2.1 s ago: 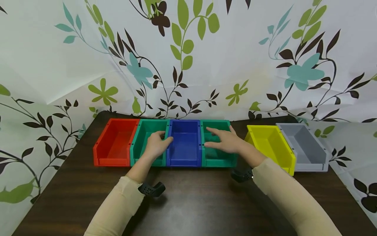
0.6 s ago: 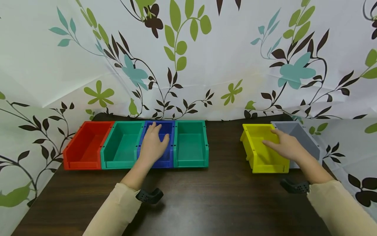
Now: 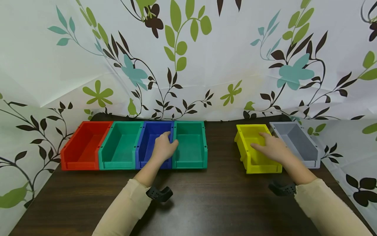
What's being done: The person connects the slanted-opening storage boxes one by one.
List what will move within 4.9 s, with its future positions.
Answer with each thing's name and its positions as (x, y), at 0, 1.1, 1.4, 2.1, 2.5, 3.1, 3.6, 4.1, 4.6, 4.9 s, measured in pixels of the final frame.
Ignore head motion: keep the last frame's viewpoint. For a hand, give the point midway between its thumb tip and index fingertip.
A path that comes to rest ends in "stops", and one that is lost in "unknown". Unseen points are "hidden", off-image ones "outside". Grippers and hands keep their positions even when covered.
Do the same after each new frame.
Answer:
yellow storage box: (259, 148) (236, 141) (228, 138) (225, 140) (224, 141) stops
right hand: (257, 139) (251, 134) (242, 131) (239, 133) (239, 133) (239, 128) (230, 130) (210, 132) (205, 137) unknown

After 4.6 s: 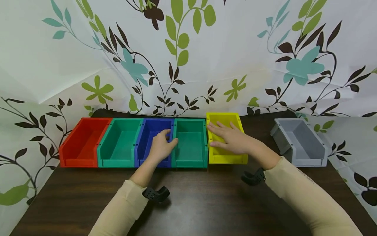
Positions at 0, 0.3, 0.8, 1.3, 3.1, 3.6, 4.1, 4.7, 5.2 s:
yellow storage box: (226, 138) (226, 139) (226, 141) (224, 142) (220, 145) stops
gray storage box: (299, 142) (299, 142) (299, 142) (299, 142) (298, 142) (291, 143) (267, 135) (259, 137) (258, 138)
left hand: (172, 135) (171, 135) (171, 135) (171, 134) (199, 135) stops

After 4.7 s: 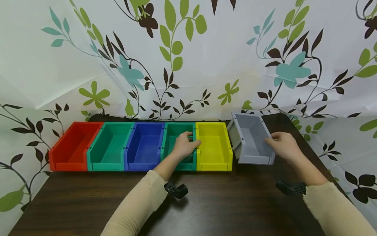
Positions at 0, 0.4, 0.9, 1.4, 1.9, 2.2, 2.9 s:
gray storage box: (252, 138) (251, 140) (250, 140) (250, 140) (247, 144) (247, 145) (253, 143)
right hand: (268, 140) (267, 140) (260, 135) (234, 141) (231, 150) (230, 151) (234, 149)

